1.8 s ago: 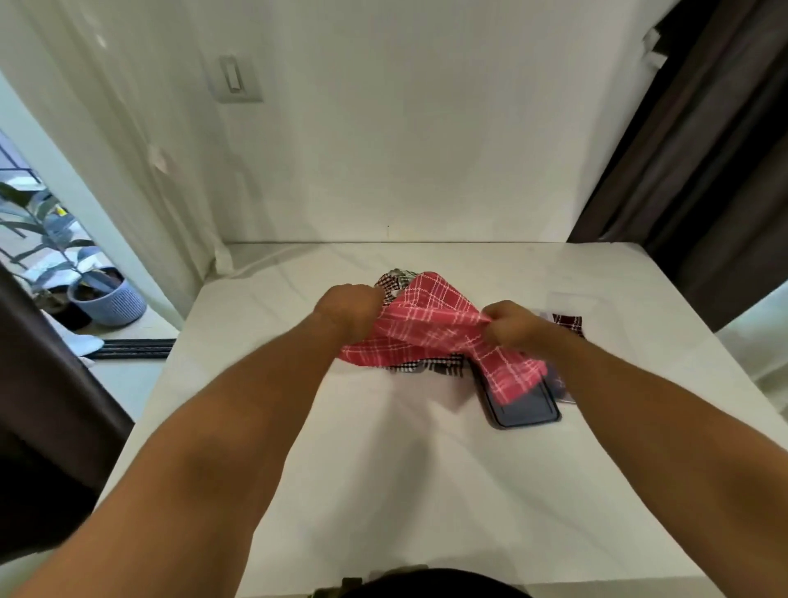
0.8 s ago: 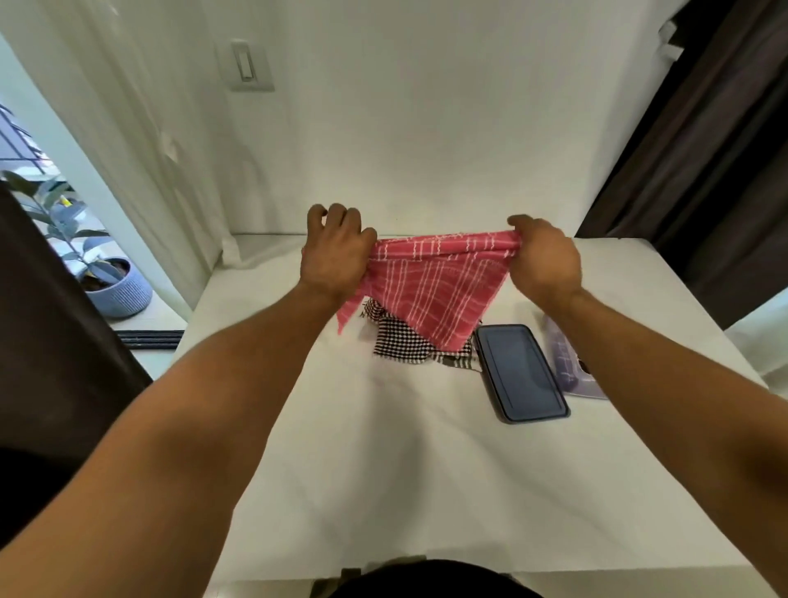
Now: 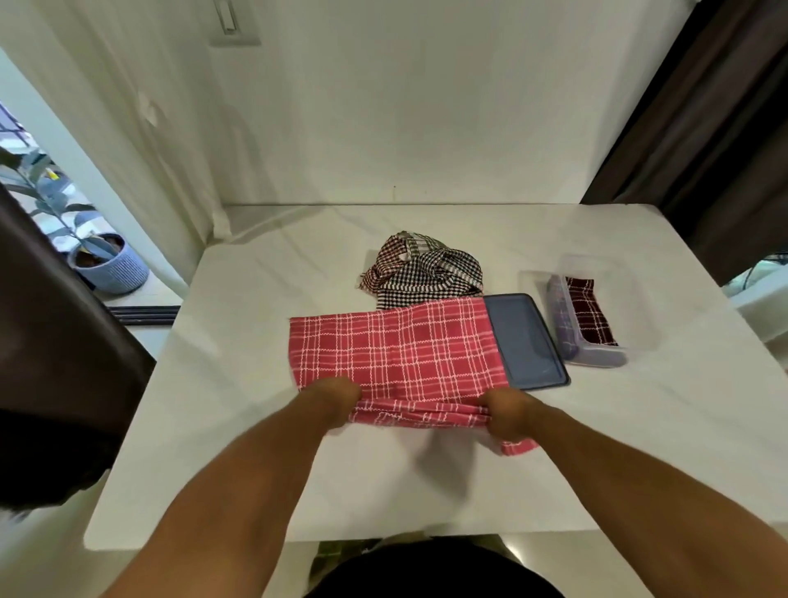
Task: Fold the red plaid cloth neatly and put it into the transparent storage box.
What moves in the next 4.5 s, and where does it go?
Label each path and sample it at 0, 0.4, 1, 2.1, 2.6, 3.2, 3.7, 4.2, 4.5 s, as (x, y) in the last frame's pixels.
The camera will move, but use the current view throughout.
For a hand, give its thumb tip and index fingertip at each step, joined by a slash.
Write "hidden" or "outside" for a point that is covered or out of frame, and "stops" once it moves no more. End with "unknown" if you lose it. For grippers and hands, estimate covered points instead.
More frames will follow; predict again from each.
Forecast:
red plaid cloth: (404, 364) (411, 409) (422, 416) (409, 403) (409, 385) (413, 393) stops
left hand: (351, 404)/(354, 398) (345, 432)/(337, 428) (347, 393)/(338, 385) (316, 362)/(303, 359) (330, 419)/(302, 426) (289, 446)/(295, 438) (279, 428)/(296, 423) (312, 455)/(304, 447) (304, 429)/(308, 434)
right hand: (481, 429)/(467, 417) (496, 444)/(483, 442) (520, 391)/(516, 389) (462, 339)/(458, 327) (339, 430)/(339, 430) (347, 437)/(342, 439) (342, 447)/(346, 446) (357, 413)/(351, 418) (358, 437)/(356, 431)

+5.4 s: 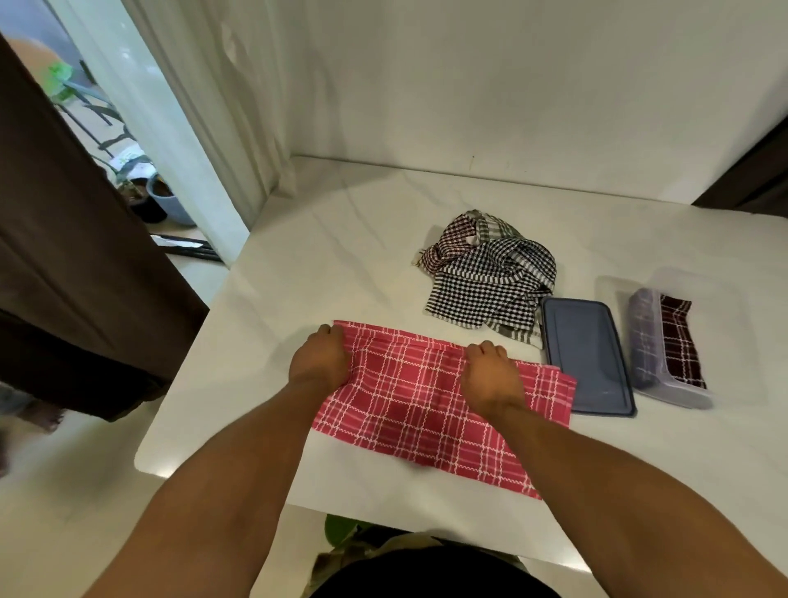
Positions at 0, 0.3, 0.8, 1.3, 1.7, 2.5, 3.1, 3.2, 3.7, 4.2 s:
red plaid cloth: (433, 404) (440, 406) (442, 410) (441, 414) (464, 342) (469, 322) (466, 325) (469, 322) (456, 312) (444, 410)
left hand: (347, 346)/(342, 336) (370, 343)/(367, 328) (353, 332)/(353, 330) (344, 333)/(345, 332) (350, 284)/(355, 280) (331, 272)/(337, 273) (331, 271)/(338, 271) (333, 269)/(339, 270) (318, 304)/(328, 297) (321, 426)/(336, 416)
right hand: (478, 370)/(472, 356) (519, 373)/(506, 354) (524, 373)/(529, 366) (540, 379)/(535, 379) (580, 334)/(575, 335) (606, 322)/(595, 318) (606, 328)/(597, 324) (609, 318)/(595, 317) (586, 358)/(580, 358) (555, 476)/(539, 462)

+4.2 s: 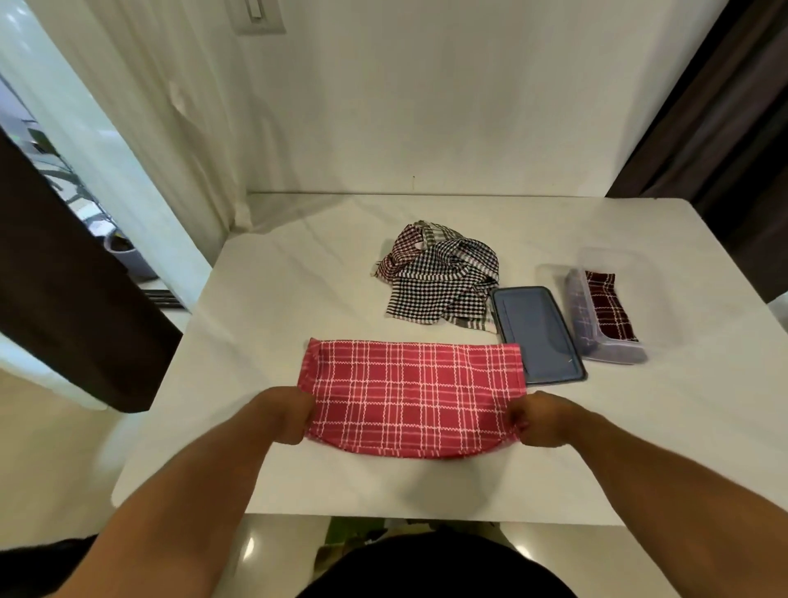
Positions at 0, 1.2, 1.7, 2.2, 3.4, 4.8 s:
red plaid cloth: (412, 397) (400, 408) (400, 404) (407, 403) (426, 394) (387, 393)
left hand: (299, 429)/(313, 419) (310, 358)/(313, 355) (276, 349)/(287, 337) (310, 353)/(311, 346) (386, 414)/(383, 374) (330, 377)/(338, 374)
right hand: (520, 440)/(505, 431) (421, 390)/(386, 361) (422, 392)/(386, 362) (492, 357)/(484, 343) (503, 369)/(507, 372) (344, 389)/(343, 373)

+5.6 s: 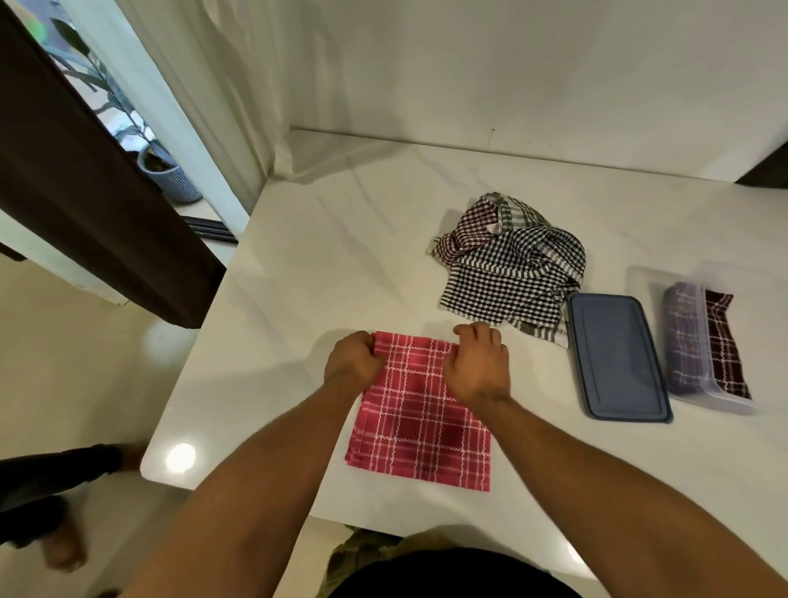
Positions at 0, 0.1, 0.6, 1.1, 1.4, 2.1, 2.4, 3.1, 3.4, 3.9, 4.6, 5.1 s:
red plaid cloth: (422, 409) (423, 407) (423, 411) (442, 405) (474, 362) (517, 301) (525, 309) (482, 409) (483, 408) (485, 405) (490, 399) (493, 392)
left hand: (385, 352)/(382, 354) (392, 344)/(386, 346) (381, 345)/(382, 325) (403, 341)/(396, 336) (435, 311)/(429, 303) (454, 277)/(463, 283) (444, 317)/(454, 303) (428, 452)/(440, 436) (434, 455)/(452, 430) (446, 443)/(456, 432) (446, 434)/(453, 427) (451, 375)/(450, 369)
right hand: (451, 354)/(459, 337) (466, 360)/(473, 343) (478, 373)/(484, 368) (494, 360)/(495, 354) (535, 330)/(535, 335) (603, 286)/(580, 279) (587, 350)/(574, 339) (529, 472)/(524, 441) (511, 472)/(501, 439) (520, 464)/(510, 441) (539, 444)/(534, 438) (552, 397)/(549, 396)

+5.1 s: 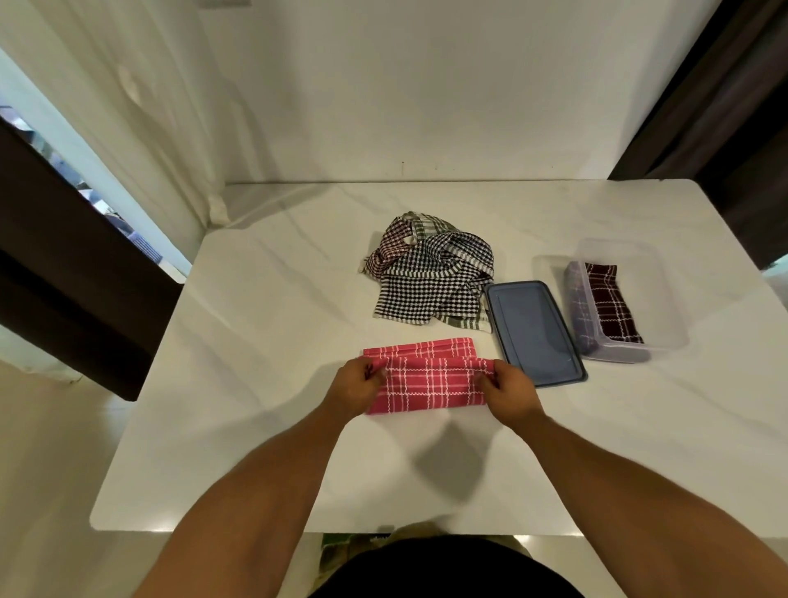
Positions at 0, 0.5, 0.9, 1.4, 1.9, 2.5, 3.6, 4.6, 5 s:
red plaid cloth: (426, 379) (419, 368) (418, 367) (418, 361) (415, 363) (415, 363) (441, 390) (568, 325) (669, 298)
left hand: (385, 368)/(386, 366) (378, 358)/(379, 359) (376, 358)/(370, 358) (372, 344)/(370, 349) (370, 348)/(355, 353) (407, 382)/(401, 349) (429, 396)/(427, 389) (555, 304)/(547, 305) (639, 303)/(630, 279)
right hand: (477, 373)/(477, 374) (466, 350)/(470, 354) (462, 345)/(468, 352) (462, 338)/(468, 347) (462, 344)/(477, 352) (430, 370)/(429, 346) (468, 356)/(471, 349) (576, 310)/(555, 311) (667, 294)/(653, 282)

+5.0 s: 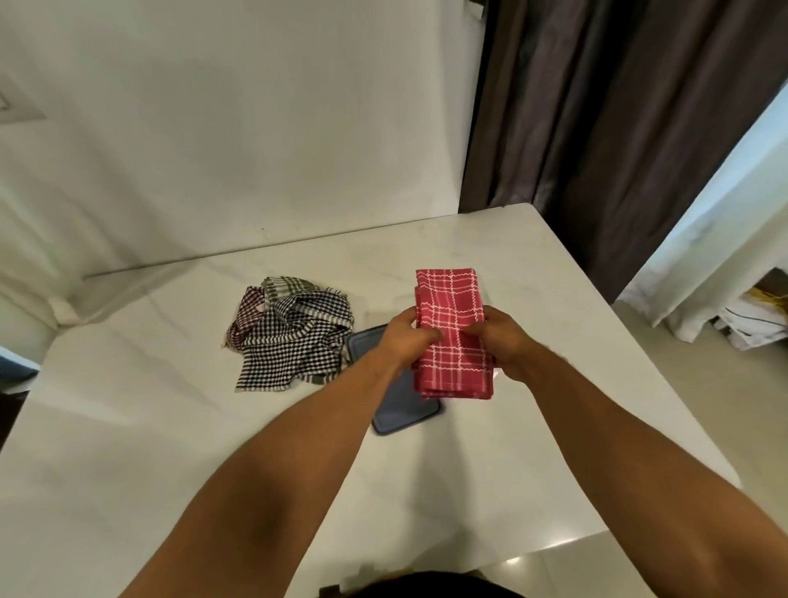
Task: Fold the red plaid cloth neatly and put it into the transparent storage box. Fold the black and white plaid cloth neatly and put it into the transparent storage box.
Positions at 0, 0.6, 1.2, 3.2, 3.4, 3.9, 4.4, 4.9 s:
red plaid cloth: (452, 334) (459, 327) (454, 309) (444, 322) stops
black and white checked cloth: (295, 339) (295, 339) (295, 339) (295, 339) (295, 339) (296, 330) (291, 343) (277, 344)
left hand: (441, 339)/(436, 317) (450, 321)/(439, 296) (458, 350)/(449, 317) (428, 328)/(417, 296) (370, 342)/(353, 315) (263, 362)/(250, 336) (254, 333)/(262, 320) (217, 317)/(237, 316)
right hand: (463, 327)/(454, 316) (470, 312)/(475, 306) (456, 343)/(461, 319) (444, 343)/(448, 319) (423, 323)/(420, 308) (288, 362)/(283, 336) (267, 330)/(252, 323) (273, 339)/(286, 334)

